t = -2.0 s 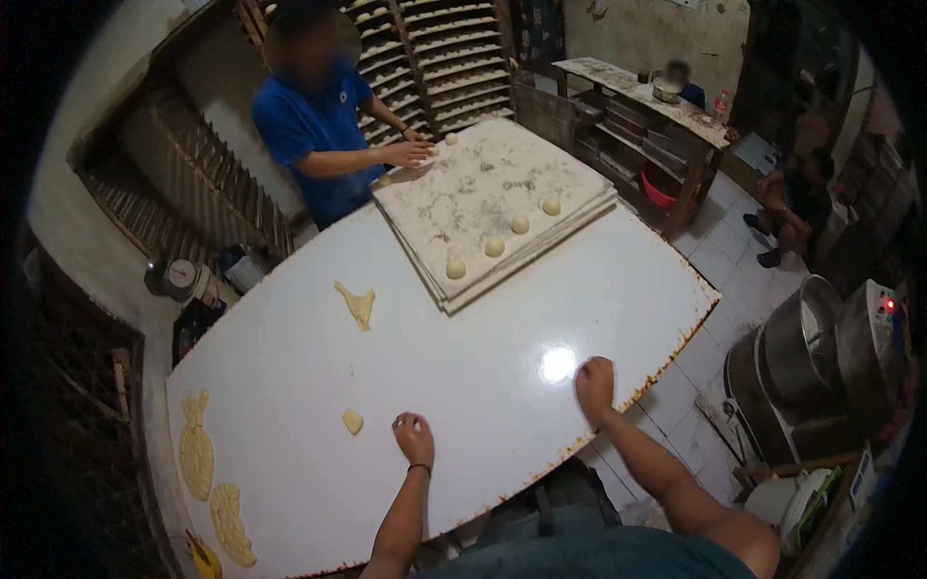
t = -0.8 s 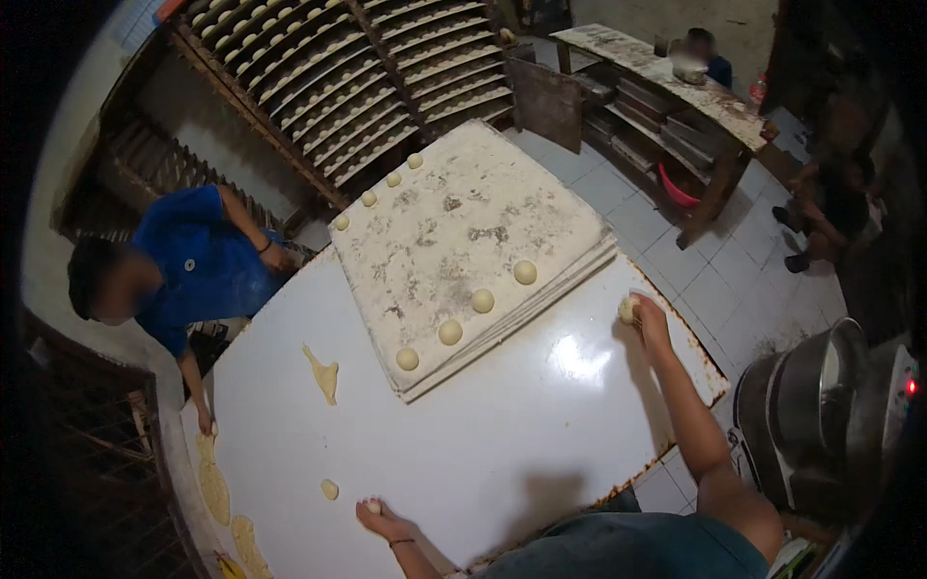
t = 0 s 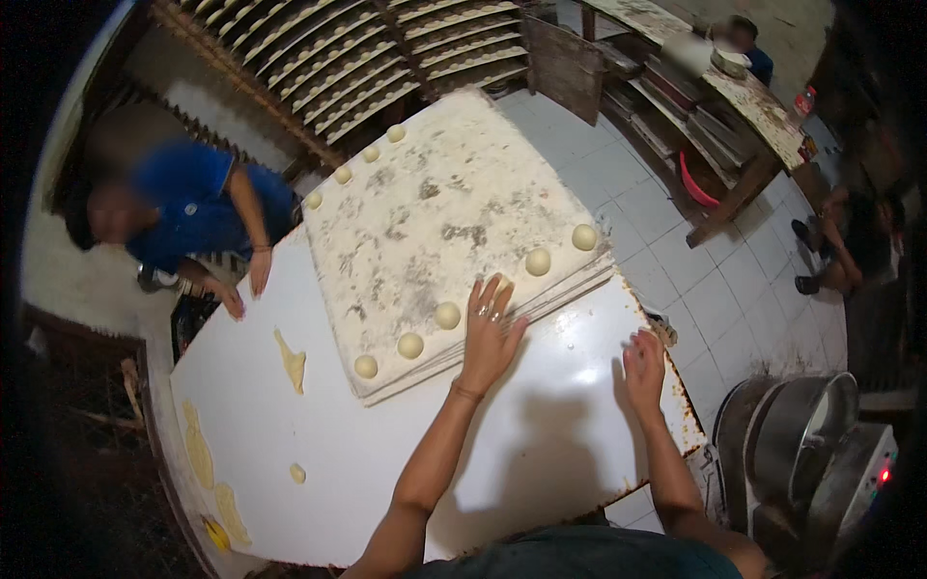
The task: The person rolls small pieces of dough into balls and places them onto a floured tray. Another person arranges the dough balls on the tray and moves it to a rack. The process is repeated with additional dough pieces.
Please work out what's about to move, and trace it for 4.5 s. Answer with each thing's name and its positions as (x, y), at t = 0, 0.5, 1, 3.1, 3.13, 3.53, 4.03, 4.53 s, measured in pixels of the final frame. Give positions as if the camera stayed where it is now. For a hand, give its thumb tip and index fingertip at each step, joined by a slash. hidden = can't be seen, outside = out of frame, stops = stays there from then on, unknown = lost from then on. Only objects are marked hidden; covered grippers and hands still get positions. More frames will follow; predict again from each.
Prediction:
left hand: (520, 322)/(508, 294) (436, 519)/(428, 502) (259, 512)/(257, 508) (410, 476)/(408, 478) (419, 482)/(417, 484) (406, 488)/(404, 489) (360, 483)/(361, 483) (374, 471)/(375, 471)
right hand: (625, 353)/(629, 337) (445, 441)/(440, 434) (332, 477)/(312, 461) (514, 479)/(515, 477) (508, 488)/(508, 485) (510, 485)/(514, 484) (544, 489)/(545, 487) (518, 462)/(520, 460)

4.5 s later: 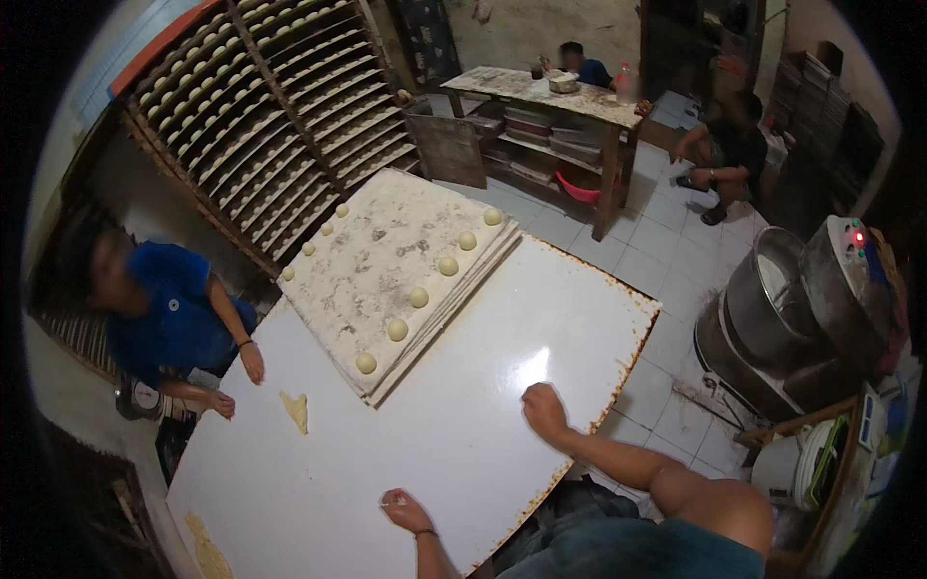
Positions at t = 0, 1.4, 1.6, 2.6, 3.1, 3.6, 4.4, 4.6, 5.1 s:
small dough piece: hidden hidden hidden (343, 448) (469, 504) (511, 458) hidden hidden hidden
small dough ball: hidden hidden hidden (361, 534) (319, 436) (379, 501) hidden hidden hidden
left hand: (402, 494)/(403, 494) (382, 502)/(383, 505) (401, 531)/(399, 535) (369, 525)/(366, 523) (329, 430)/(319, 427) (387, 493)/(386, 491) (428, 500)/(429, 501) (391, 494)/(392, 495) (417, 506)/(416, 509)
right hand: (525, 405)/(525, 401) (512, 417)/(513, 411) (520, 459)/(516, 451) (340, 451)/(346, 447) (462, 511)/(471, 507) (494, 465)/(504, 463) (510, 443)/(509, 442) (514, 406)/(515, 403) (503, 451)/(502, 449)

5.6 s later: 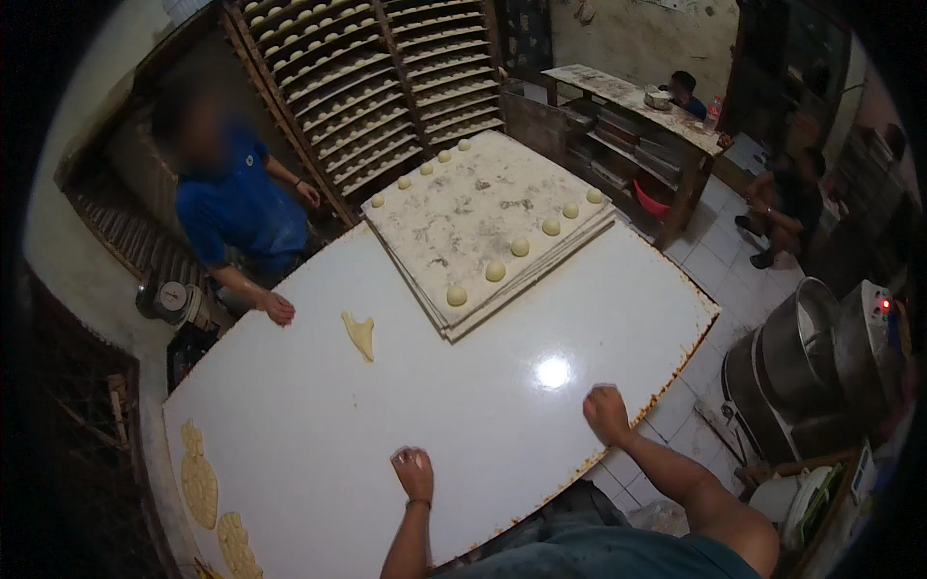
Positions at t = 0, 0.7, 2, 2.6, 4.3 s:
small dough piece: hidden (591, 424) (471, 245) stops
small dough ball: hidden (411, 462) (439, 265) stops
left hand: (425, 453)/(423, 455) (418, 457)/(416, 458) (436, 363)/(418, 354) (285, 566)/(287, 577) (430, 427)/(429, 428)
right hand: (589, 403)/(590, 400) (588, 426)/(591, 416) (595, 341)/(591, 337) (439, 411)/(438, 407) (599, 391)/(600, 387)

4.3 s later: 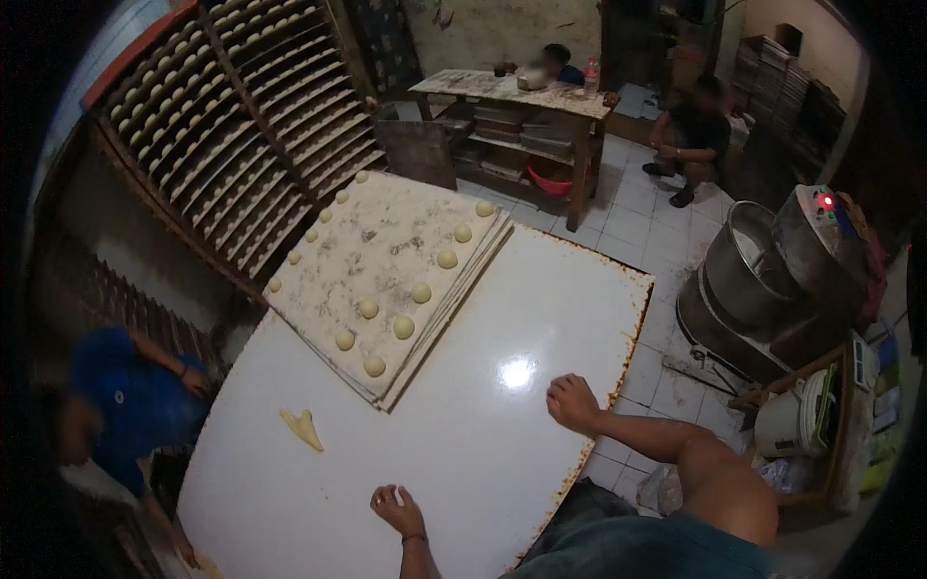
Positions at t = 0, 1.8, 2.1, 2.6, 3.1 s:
small dough ball: hidden hidden hidden (543, 418) (337, 431)
small dough piece: (391, 499) hidden hidden hidden (411, 549)
left hand: (402, 497)/(402, 498) (388, 520)/(389, 521) (395, 532)/(397, 534) (391, 527)/(391, 528) (413, 544)/(411, 543)
right hand: (549, 407)/(548, 403) (533, 395)/(532, 393) (540, 420)/(538, 416) (530, 408)/(527, 410) (333, 435)/(334, 427)

